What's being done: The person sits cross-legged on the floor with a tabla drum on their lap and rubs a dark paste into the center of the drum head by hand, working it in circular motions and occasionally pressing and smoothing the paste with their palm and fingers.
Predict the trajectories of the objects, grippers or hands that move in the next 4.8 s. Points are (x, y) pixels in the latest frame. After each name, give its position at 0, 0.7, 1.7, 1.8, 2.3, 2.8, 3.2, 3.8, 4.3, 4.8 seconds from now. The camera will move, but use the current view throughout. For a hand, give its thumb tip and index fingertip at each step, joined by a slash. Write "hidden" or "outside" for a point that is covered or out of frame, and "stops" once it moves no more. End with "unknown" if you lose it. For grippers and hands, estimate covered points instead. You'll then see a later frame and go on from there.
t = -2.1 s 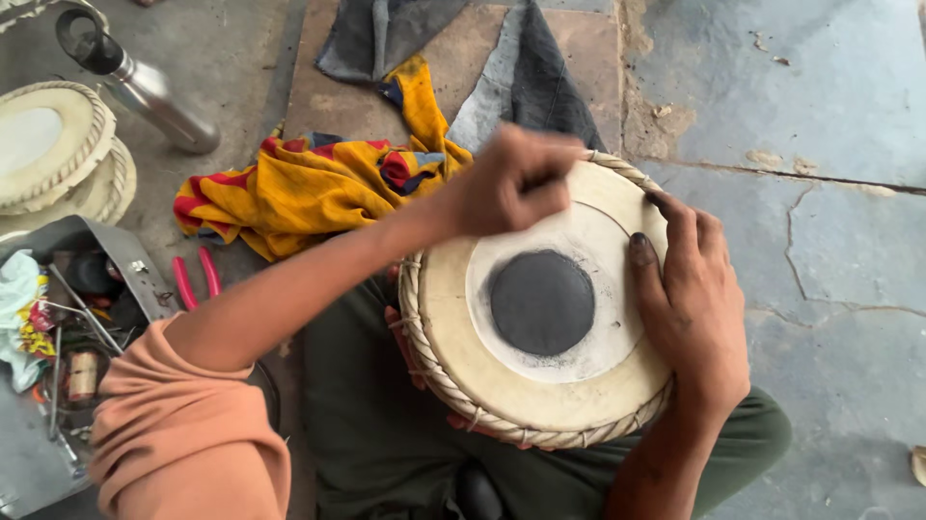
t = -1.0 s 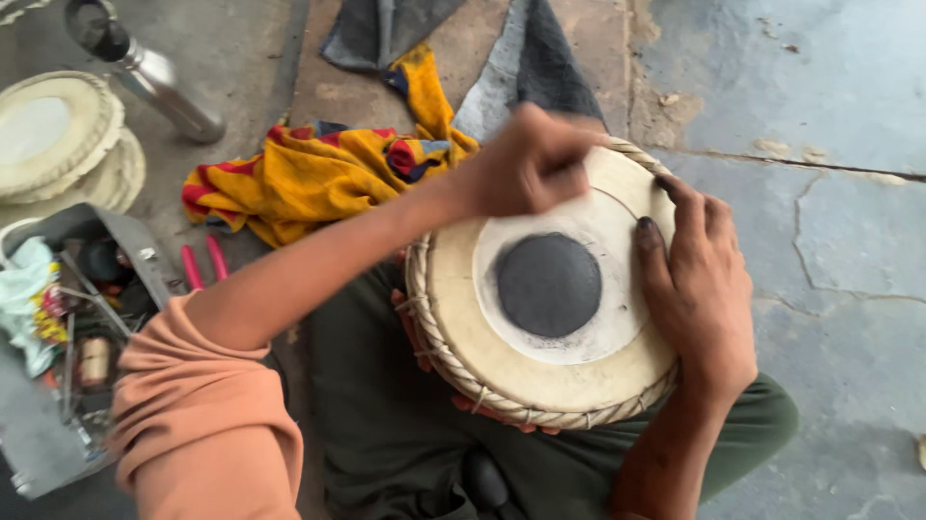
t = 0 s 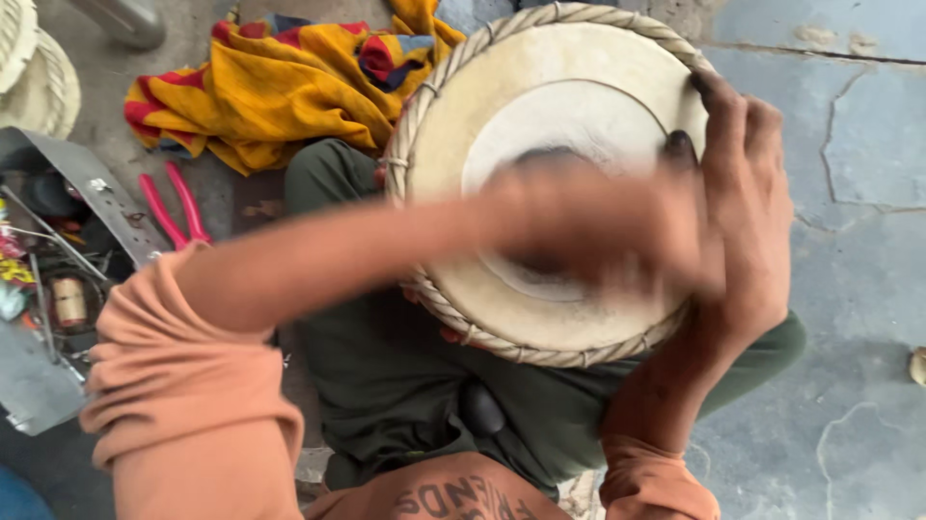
tabla drum with black center: (553, 188) (553, 190) (585, 192) (585, 192) (585, 192) (572, 185) (563, 182) (563, 182) (553, 190) (555, 195)
smooth black polishing stone: hidden (481, 171) (437, 194) (434, 194) (437, 177) (435, 174) (433, 173) hidden hidden hidden
left hand: (627, 301)/(649, 296) (527, 172)/(485, 173) (499, 198)/(468, 196) (501, 193)/(470, 195) (506, 174)/(468, 180) (501, 167)/(467, 174) (500, 167)/(467, 177) (570, 291)/(552, 281) (676, 354)/(684, 339) (640, 247)/(648, 226)
right hand: (676, 139)/(700, 76) (687, 156)/(707, 89) (582, 480)/(635, 390) (542, 355)/(583, 286) (564, 338)/(608, 255) (594, 346)/(626, 235) (589, 337)/(641, 251) (758, 148)/(843, 66) (702, 150)/(735, 85) (709, 146)/(735, 91)

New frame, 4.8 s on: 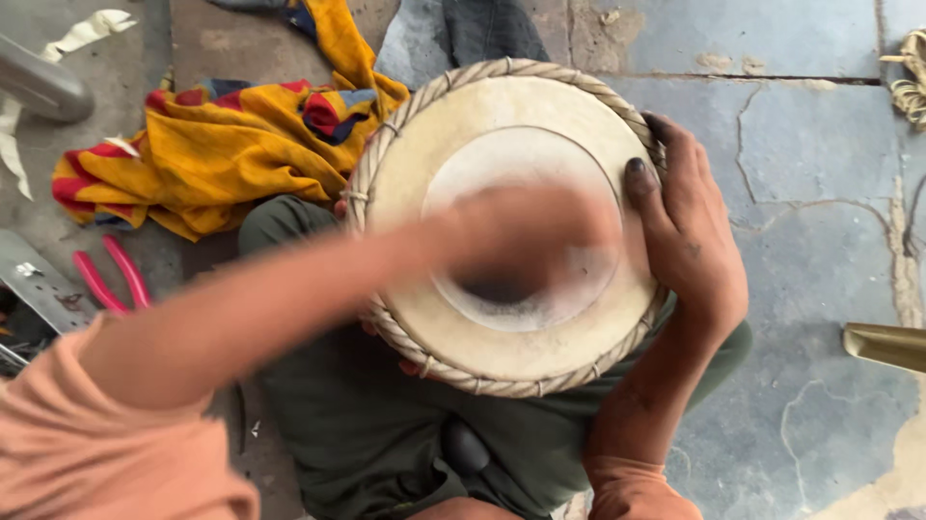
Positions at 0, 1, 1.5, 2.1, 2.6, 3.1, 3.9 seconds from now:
left hand: (593, 266)/(598, 246) (582, 347)/(560, 322) (592, 368)/(592, 359) (642, 235)/(642, 185) (598, 391)/(600, 351) (581, 267)/(572, 240) (581, 243)/(588, 233)
right hand: (640, 167)/(655, 117) (644, 167)/(657, 127) (645, 173)/(656, 137) (647, 166)/(658, 135) (646, 167)/(657, 139) (647, 169)/(657, 145) (648, 174)/(662, 150)

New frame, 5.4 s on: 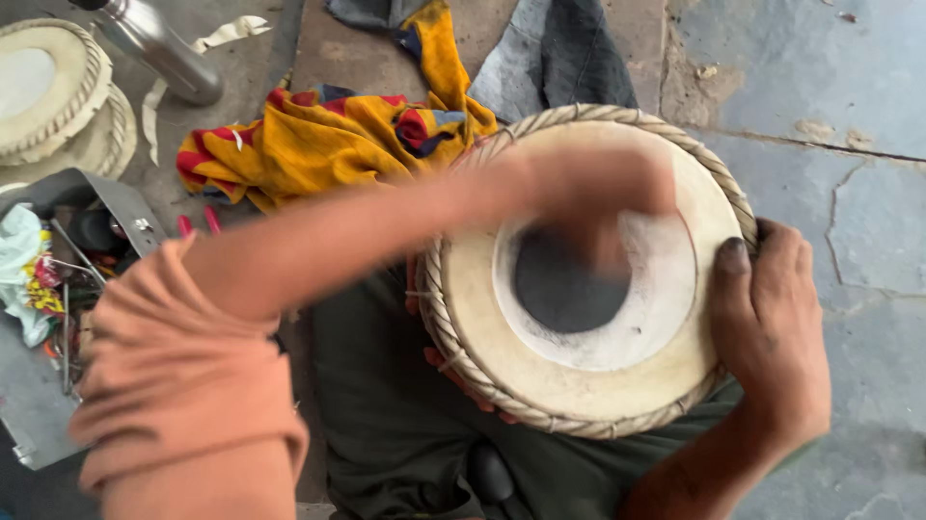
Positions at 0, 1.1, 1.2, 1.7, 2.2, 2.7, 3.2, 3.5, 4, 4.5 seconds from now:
smooth black polishing stone: hidden hidden hidden hidden (620, 99) (547, 412) (645, 346) (646, 349) (732, 302) (715, 329)
left hand: (659, 264)/(672, 248) (681, 189)/(710, 165) (666, 283)/(697, 266) (657, 339)/(706, 330) (677, 141)/(650, 138) (609, 385)/(576, 389) (435, 402)/(417, 341) (512, 414)/(503, 347) (558, 448)/(587, 323) (613, 341)/(606, 211)
right hand: (738, 250)/(753, 232) (742, 245)/(756, 236) (739, 245)/(751, 236) (744, 249)/(756, 238) (746, 244)/(755, 234) (724, 326)/(728, 285) (644, 307)/(680, 273) (678, 296)/(691, 258) (692, 254)/(740, 228) (731, 264)/(781, 258)

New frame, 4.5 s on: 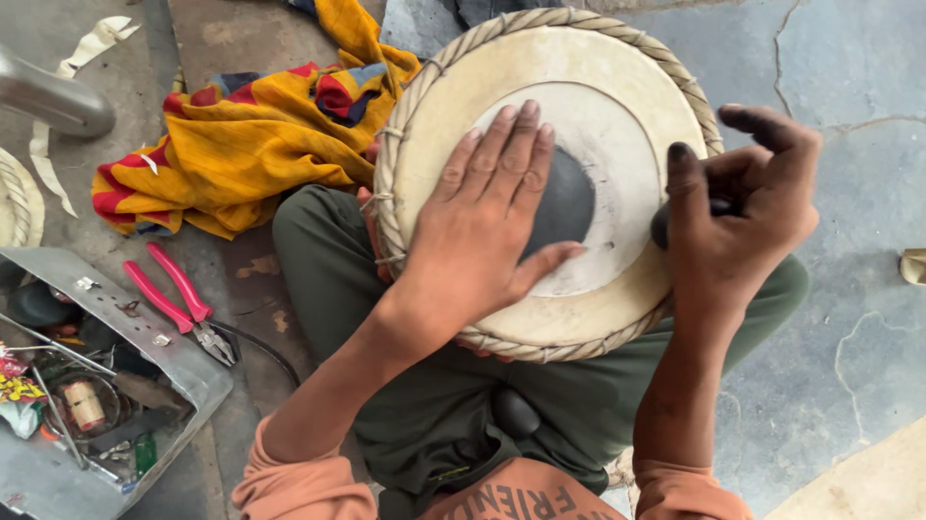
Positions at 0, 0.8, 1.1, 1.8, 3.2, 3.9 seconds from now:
tabla drum with black center: (550, 185) (550, 185) (550, 185) (550, 185) (578, 158) (576, 165)
smooth black polishing stone: (683, 222) (683, 227) (680, 228) (695, 230) (500, 226) (494, 223)
left hand: (588, 265)/(546, 135) (579, 310)/(553, 178) (535, 319)/(488, 195) (309, 466)/(238, 374) (583, 342)/(480, 238) (566, 311)/(485, 261)
right hand: (684, 153)/(731, 133) (680, 149)/(710, 143) (684, 158)/(705, 157) (667, 182)/(724, 164) (488, 243)/(478, 177) (530, 181)/(528, 165)

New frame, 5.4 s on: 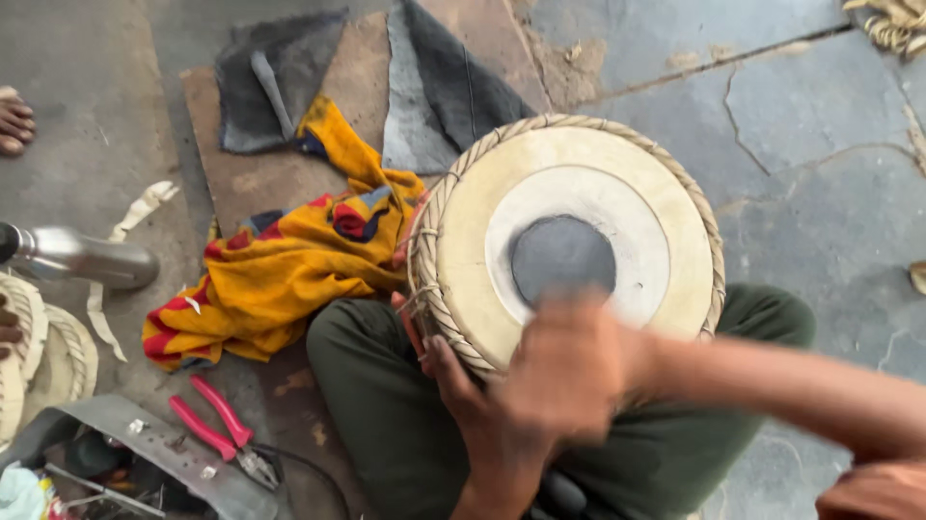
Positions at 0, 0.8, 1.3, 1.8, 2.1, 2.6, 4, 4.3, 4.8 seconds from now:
tabla drum with black center: (566, 263) (565, 281) (566, 263) (566, 265) (566, 259) (565, 275) (560, 291) stops
left hand: (584, 405)/(493, 349) (599, 417)/(510, 357) (609, 399)/(512, 351) (613, 410)/(513, 361) (602, 405)/(501, 360) (573, 429)/(504, 382) (473, 253)/(442, 178) (472, 248)/(441, 172) (479, 251)/(444, 181)
right hand: (523, 366)/(529, 347) (575, 195)/(567, 177) (520, 200)/(515, 180) (524, 367)/(511, 341) (551, 218)/(561, 215) (659, 133)/(642, 153) (468, 499)/(444, 424) (453, 336)/(467, 302) (486, 291)/(482, 274)

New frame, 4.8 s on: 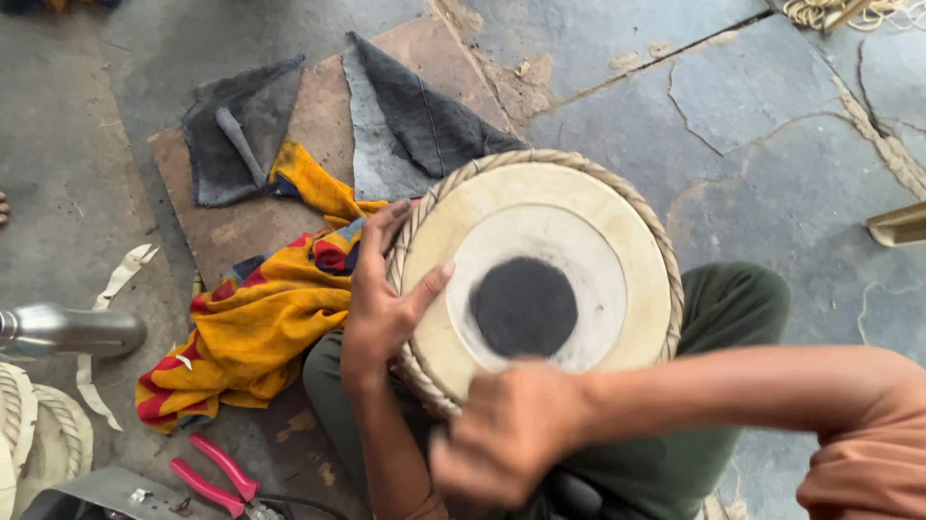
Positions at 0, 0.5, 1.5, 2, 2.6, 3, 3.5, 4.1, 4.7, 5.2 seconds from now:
tabla drum with black center: (532, 292) (539, 299) (535, 297) (527, 289) (549, 255) (562, 255) (557, 264) (539, 282) (544, 294) (528, 308)
left hand: (452, 266)/(409, 204) (455, 269)/(411, 209) (448, 268)/(406, 217) (441, 285)/(408, 284) (512, 356)/(465, 318) (549, 365)/(471, 344) (554, 362)/(478, 345) (504, 389)/(426, 375) (468, 418)/(408, 390) (586, 442)/(577, 416)
right hand: (464, 304)/(457, 288) (484, 373)/(464, 352) (489, 266)/(466, 241) (464, 201)/(481, 197) (522, 300)/(511, 277) (505, 286)/(501, 257) (529, 273)/(524, 263) (495, 314)/(496, 294) (517, 291)/(539, 283) (516, 313)/(527, 299)

